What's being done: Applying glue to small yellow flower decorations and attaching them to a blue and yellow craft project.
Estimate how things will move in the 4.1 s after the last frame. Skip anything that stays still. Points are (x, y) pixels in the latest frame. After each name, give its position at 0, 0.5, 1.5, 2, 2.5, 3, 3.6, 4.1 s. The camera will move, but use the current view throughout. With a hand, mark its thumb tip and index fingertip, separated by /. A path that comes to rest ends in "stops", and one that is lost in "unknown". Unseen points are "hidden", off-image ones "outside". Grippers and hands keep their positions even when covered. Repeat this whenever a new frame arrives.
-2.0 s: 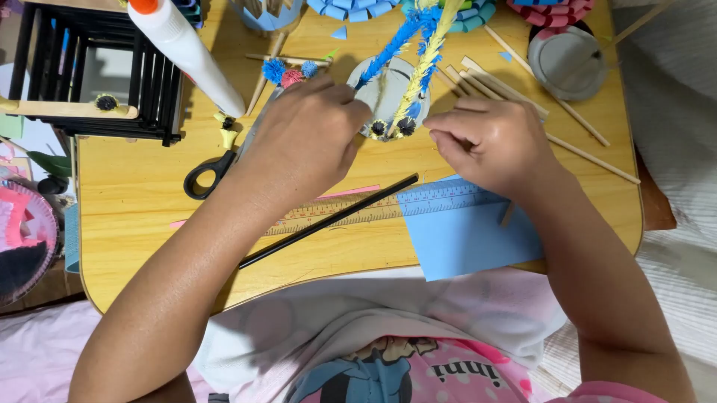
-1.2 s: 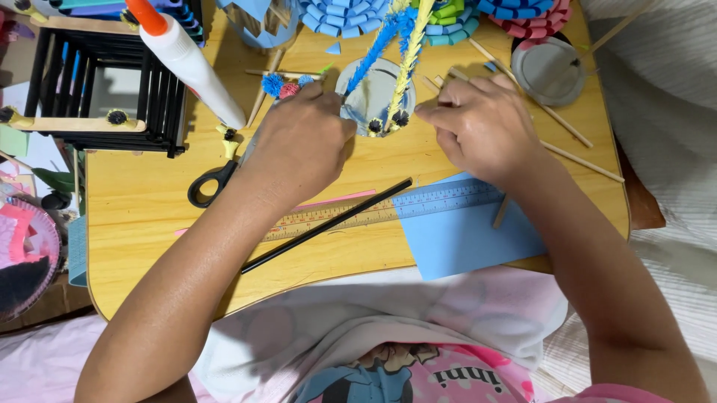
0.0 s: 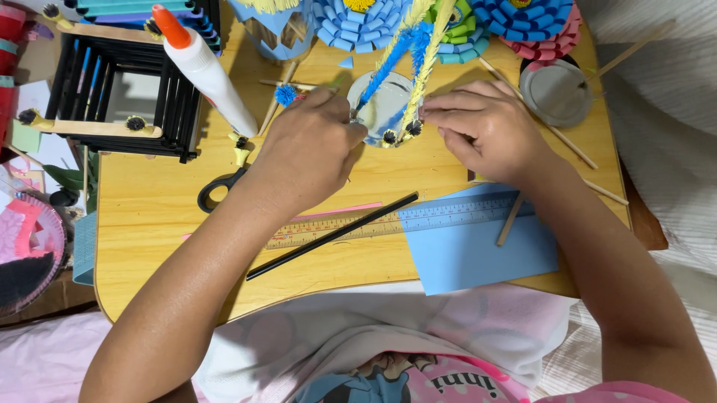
left hand: (353, 146)/(358, 139) (347, 130)/(365, 120) (345, 146)/(348, 138) (349, 154)/(364, 150) (310, 123)/(306, 146) (302, 162)/(311, 163) (352, 148)/(343, 155) (387, 190)/(377, 194)
right hand: (443, 128)/(425, 123) (453, 115)/(436, 105) (448, 127)/(426, 122) (445, 127)/(428, 111) (449, 116)/(440, 107) (456, 110)/(455, 111) (400, 201)/(386, 173) (399, 207)/(390, 187)

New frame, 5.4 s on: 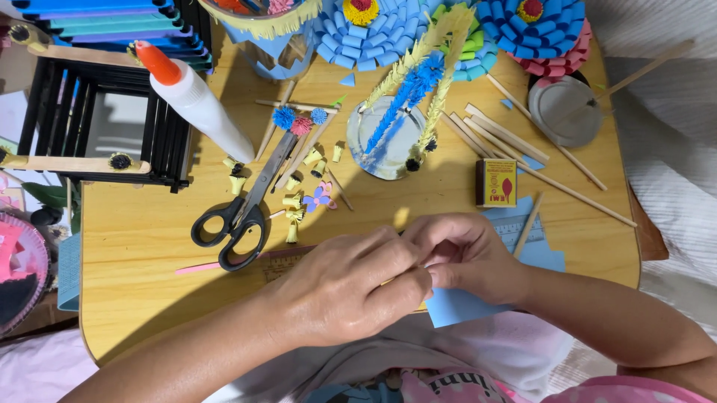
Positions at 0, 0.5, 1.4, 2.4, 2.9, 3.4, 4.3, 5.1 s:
small yellow paper flower with black center: hidden (415, 242) (414, 221) (408, 208) (408, 203) (405, 207) (406, 203) (408, 200)
left hand: (422, 274)/(417, 279) (414, 243)/(416, 238) (404, 219)/(410, 221) (406, 214)/(407, 208) (411, 214)/(407, 201) (402, 209)/(404, 203) (399, 205)/(400, 207) (378, 199)/(413, 210)
right hand: (430, 281)/(416, 263) (424, 259)/(424, 229) (415, 230)/(418, 210) (406, 222)/(414, 189) (409, 210)/(410, 188) (404, 223)/(409, 198) (403, 220)/(403, 189) (414, 205)/(406, 184)

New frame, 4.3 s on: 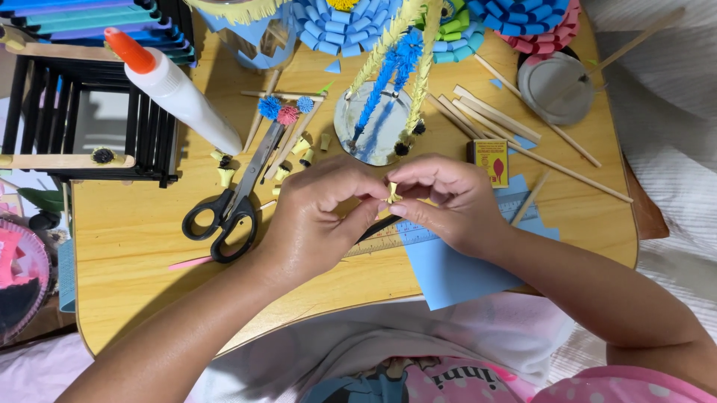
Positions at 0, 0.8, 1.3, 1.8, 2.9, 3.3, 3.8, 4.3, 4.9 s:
white glue bottle with orange cap: (179, 95) (179, 95) (179, 95) (179, 95) (179, 95) (179, 95) (220, 93) (312, 182) (338, 252)
small yellow paper flower with black center: (393, 194) (395, 191) (391, 192) (394, 192) (391, 183) (396, 179) (408, 170) (436, 152) (441, 140)
left hand: (385, 196)/(384, 198) (362, 191)/(397, 200) (377, 191)/(380, 194) (379, 189)/(379, 193) (232, 123)/(115, 58) (234, 90)/(140, 80) (238, 110)/(189, 114) (290, 148)/(306, 131) (352, 285)/(361, 210)
right hand: (392, 211)/(391, 181) (403, 196)/(393, 175) (390, 218)/(387, 176) (389, 210)/(388, 183) (398, 199)/(390, 175) (401, 198)/(392, 167) (411, 189)/(407, 160) (441, 178)/(438, 136) (452, 156)/(443, 125)

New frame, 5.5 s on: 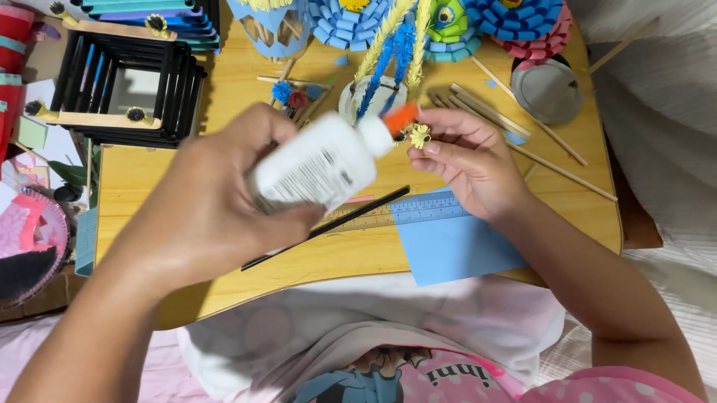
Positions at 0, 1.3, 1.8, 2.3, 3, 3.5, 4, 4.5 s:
white glue bottle with orange cap: (319, 166) (365, 80) (367, 82) (375, 85) (378, 87) (374, 87) (369, 88) (324, 74)
small yellow paper flower with black center: (419, 135) (396, 165) stops
left hand: (311, 221)/(299, 172) (396, 91)/(354, 29) (397, 91)/(358, 47) (405, 100)/(368, 48) (410, 104)/(371, 56) (406, 105)/(368, 53) (401, 108)/(365, 58) (283, 24)/(284, 10)
right hand: (427, 151)/(421, 114) (405, 171)/(402, 156) (406, 172)/(405, 155) (406, 173)/(403, 157) (404, 173)/(400, 158) (405, 173)/(403, 160) (405, 173)/(402, 158) (402, 173)/(397, 155)

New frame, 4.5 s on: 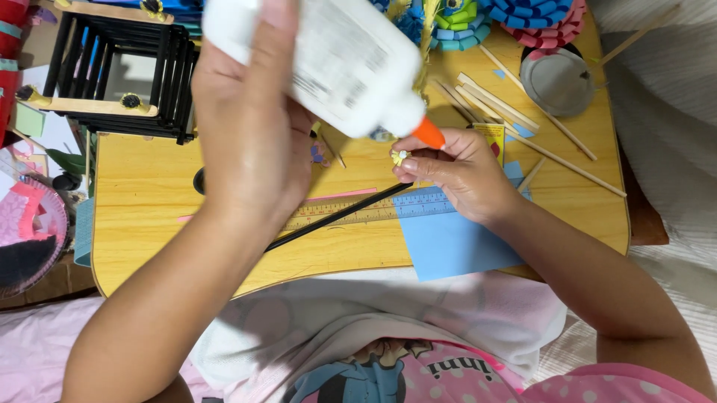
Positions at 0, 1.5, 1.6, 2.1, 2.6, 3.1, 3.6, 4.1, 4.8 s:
white glue bottle with orange cap: (325, 58) (181, 36) (186, 33) (204, 57) stops
small yellow paper flower with black center: (399, 158) (400, 162) (400, 163) (407, 155) (401, 136) (406, 147) (390, 130) (385, 135) (386, 133)
left hand: (281, 4)/outside (216, 107)/(209, 88) (232, 95)/(233, 62) (411, 156)/(384, 156) (395, 140)/(390, 145) (403, 150)/(389, 158) (376, 131)/(381, 137) (372, 132)/(377, 137) (370, 129)/(376, 136)
right hand: (405, 166)/(400, 148) (406, 173)/(400, 154) (408, 174)/(400, 153) (416, 162)/(405, 141) (420, 151)/(413, 141) (412, 158)/(415, 158) (441, 136)/(434, 129) (439, 167)/(418, 149) (414, 174)/(406, 154)

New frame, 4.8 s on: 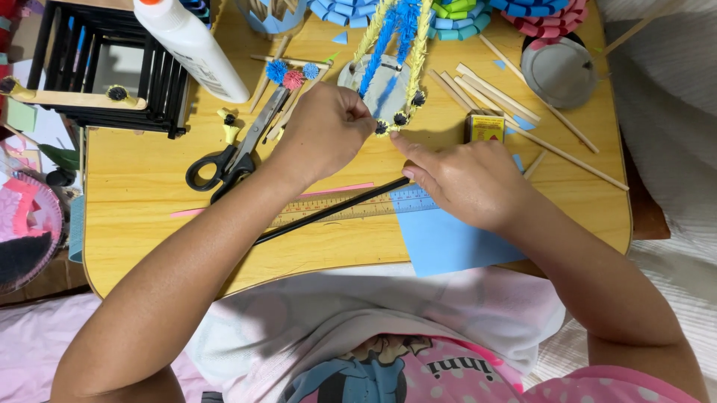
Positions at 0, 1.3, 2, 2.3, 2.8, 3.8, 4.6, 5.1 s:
small yellow paper flower with black center: (381, 128) (344, 73) (347, 73) (347, 74) stops
left hand: (365, 123)/(371, 130) (324, 69)/(320, 83) (333, 66)/(324, 84) (332, 66)/(331, 84) (342, 71)/(331, 82) (326, 75)/(318, 84) (348, 66)/(326, 79) (341, 62)/(327, 70)
right hand: (410, 169)/(402, 149) (409, 174)/(396, 135) stops

